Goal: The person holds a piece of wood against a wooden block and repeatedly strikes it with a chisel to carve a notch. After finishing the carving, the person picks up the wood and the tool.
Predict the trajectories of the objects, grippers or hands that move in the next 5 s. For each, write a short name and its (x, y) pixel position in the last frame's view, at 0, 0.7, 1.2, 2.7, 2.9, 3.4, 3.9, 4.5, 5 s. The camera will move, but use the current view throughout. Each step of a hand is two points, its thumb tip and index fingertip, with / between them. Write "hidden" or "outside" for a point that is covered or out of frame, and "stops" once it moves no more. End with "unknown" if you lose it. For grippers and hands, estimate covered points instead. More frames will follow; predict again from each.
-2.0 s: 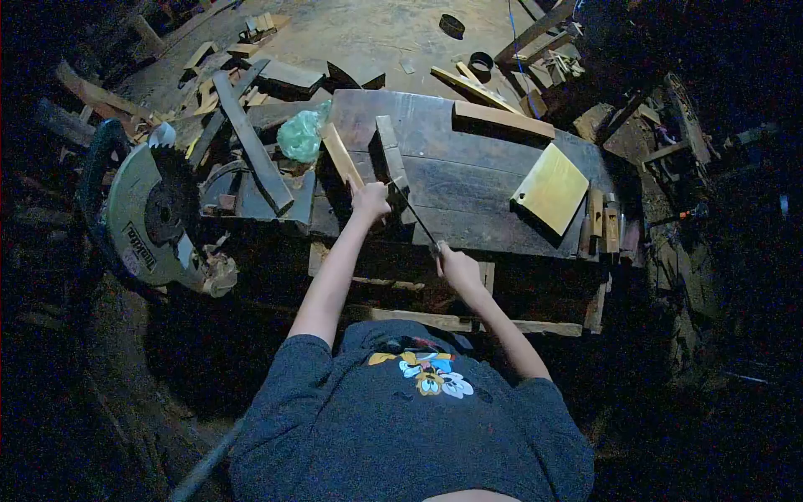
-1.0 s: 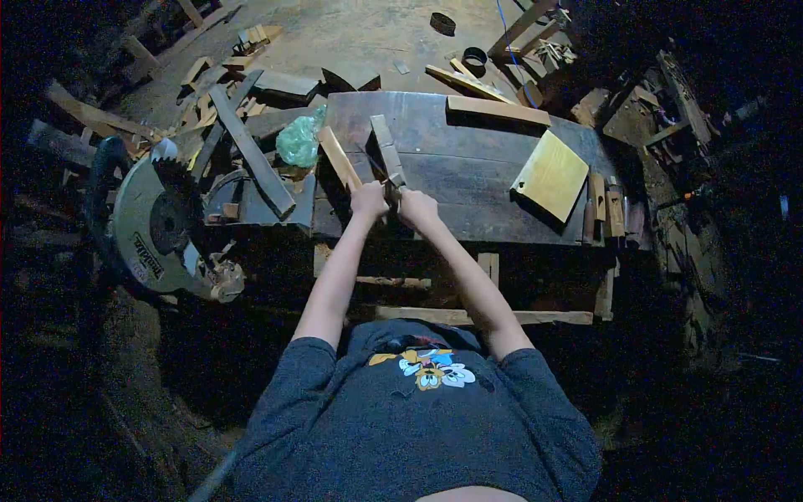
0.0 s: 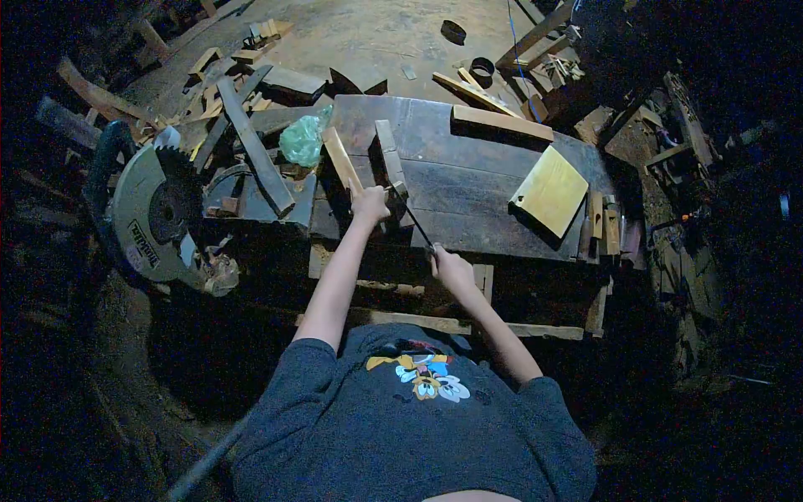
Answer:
long metal rasp with handle: (419, 227) (395, 195) (418, 220) (389, 183) (388, 184) (399, 200) (418, 226) (416, 218) (408, 204)
right hand: (433, 257)/(438, 251) (409, 217)/(413, 218) (435, 253)/(440, 251) (401, 209)/(405, 207) (400, 210)/(405, 211) (411, 222)/(415, 220) (435, 261)/(439, 256) (434, 247)/(438, 243) (425, 230)/(429, 229)

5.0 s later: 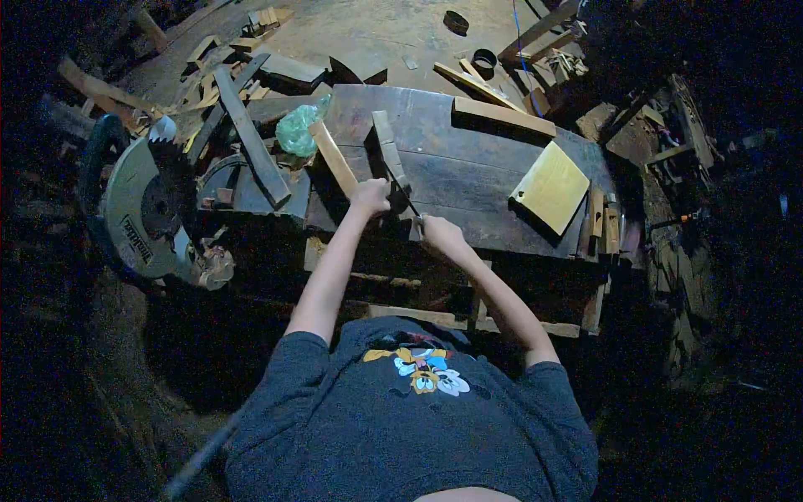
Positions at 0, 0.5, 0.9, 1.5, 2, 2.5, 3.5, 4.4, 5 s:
long metal rasp with handle: (406, 198) (390, 178) (442, 248) (426, 221) (415, 229) (411, 209) (421, 214) (392, 178) (396, 190)
right hand: (423, 225)/(427, 224) (402, 201)/(406, 200) (462, 292)/(465, 286) (434, 260)/(439, 254) (425, 262)/(431, 256) (423, 241)/(425, 229) (443, 244)/(438, 227) (398, 190)/(402, 189) (403, 210)/(405, 200)

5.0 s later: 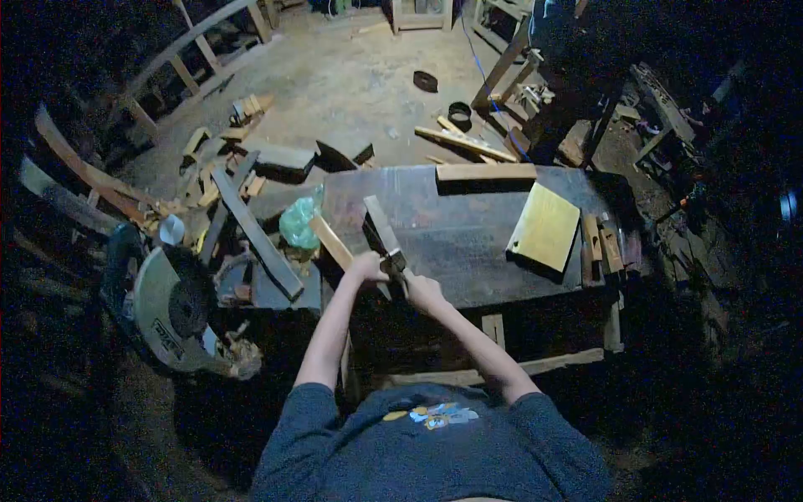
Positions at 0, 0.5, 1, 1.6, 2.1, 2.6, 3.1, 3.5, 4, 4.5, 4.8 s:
long metal rasp with handle: (398, 270) (430, 307) (427, 298) (407, 299) (410, 299) (410, 298) (415, 300) (393, 278) (407, 288) (379, 265) (408, 299)
right hand: (407, 287)/(407, 277) (453, 341)/(454, 332) (444, 332)/(449, 320) (422, 327)/(423, 317) (432, 331)/(435, 324) (425, 326)/(429, 321) (435, 333)/(438, 323) (406, 298)/(410, 294) (428, 311)/(431, 305) (394, 287)/(398, 284) (427, 327)/(432, 324)

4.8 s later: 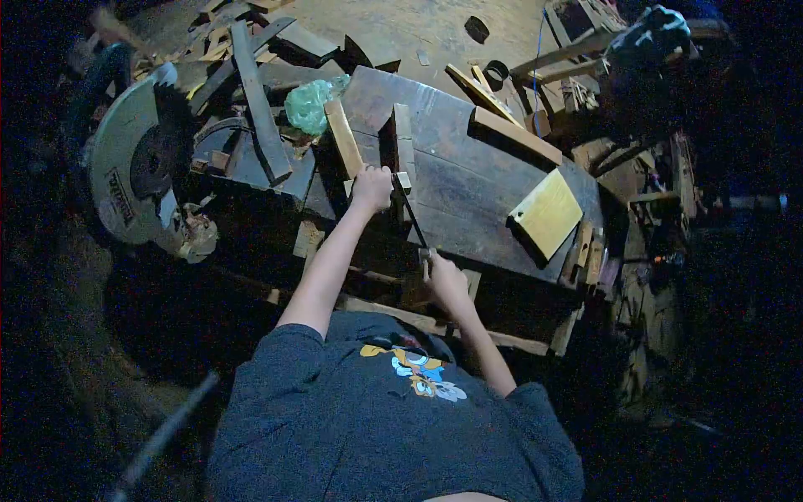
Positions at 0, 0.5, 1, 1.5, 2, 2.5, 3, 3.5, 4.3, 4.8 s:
long metal rasp with handle: (415, 225) (412, 223) (431, 268) (423, 226) (419, 235) (416, 232) (417, 221) (415, 218) (410, 211) (408, 217)
small wooden workpiece: (399, 181) (398, 177) (398, 182) (396, 181) (401, 181) (401, 176) (400, 172) (398, 169) (391, 164) (398, 180)
left hand: (383, 188)/(382, 180) (386, 194)/(380, 182) (396, 197)/(383, 179) (392, 191)/(379, 179) (389, 189)/(383, 184) (389, 188)/(380, 180) (387, 186)/(378, 179) (391, 186)/(380, 176) (380, 184)/(376, 165) (377, 186)/(382, 174)
right hand: (425, 262)/(430, 260) (418, 255)/(422, 248) (441, 308)/(445, 306) (430, 261)/(435, 252) (426, 268)/(431, 256) (421, 267)/(427, 251) (429, 255)/(430, 246) (425, 251)/(427, 245) (418, 249)/(424, 241) (419, 258)/(423, 252)

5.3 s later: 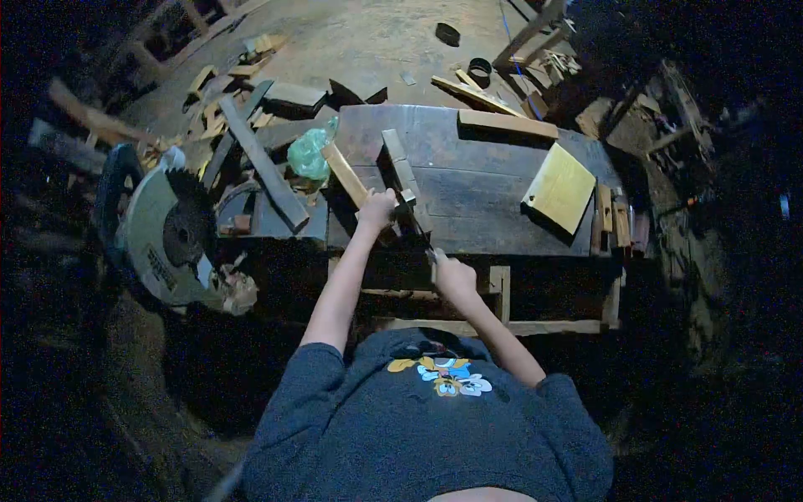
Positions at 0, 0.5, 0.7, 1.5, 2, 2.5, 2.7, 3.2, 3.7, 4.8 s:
long metal rasp with handle: (419, 230) (421, 231) (402, 205) (411, 218) (402, 202) (401, 201) (413, 222) (436, 250) (424, 240) (418, 230)
right hand: (435, 264)/(439, 254) (435, 262)/(437, 257) (411, 228)/(414, 226) (422, 245)/(425, 246) (413, 229)/(415, 231) (412, 226)/(416, 229) (425, 251)/(428, 248) (452, 292)/(456, 280) (438, 271)/(441, 260) (430, 260)/(436, 256)

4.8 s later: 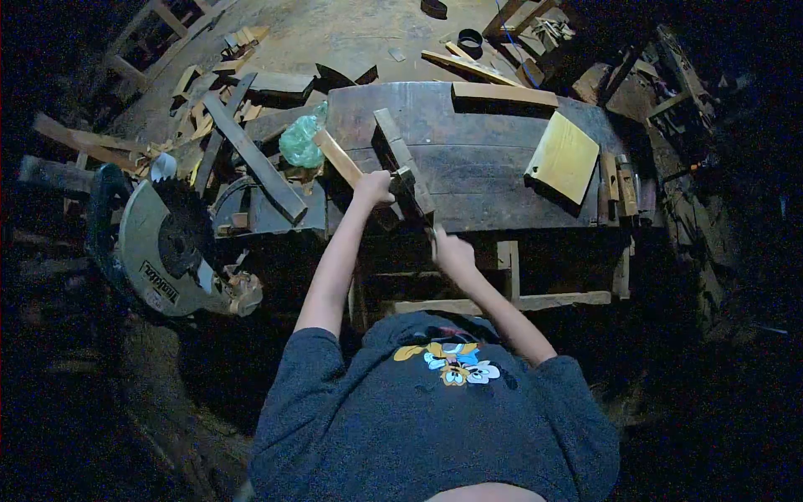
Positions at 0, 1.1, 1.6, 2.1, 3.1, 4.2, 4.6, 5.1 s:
long metal rasp with handle: (420, 212) (417, 207) (408, 196) (401, 184) (453, 251) (429, 220) (426, 209) (414, 192)
right hand: (435, 242)/(441, 237) (432, 232)/(436, 227) (425, 219)/(430, 221) (413, 207)/(419, 208) (471, 288)/(473, 277) (445, 256)/(450, 246) (446, 243)/(446, 234) (434, 227)/(432, 225)

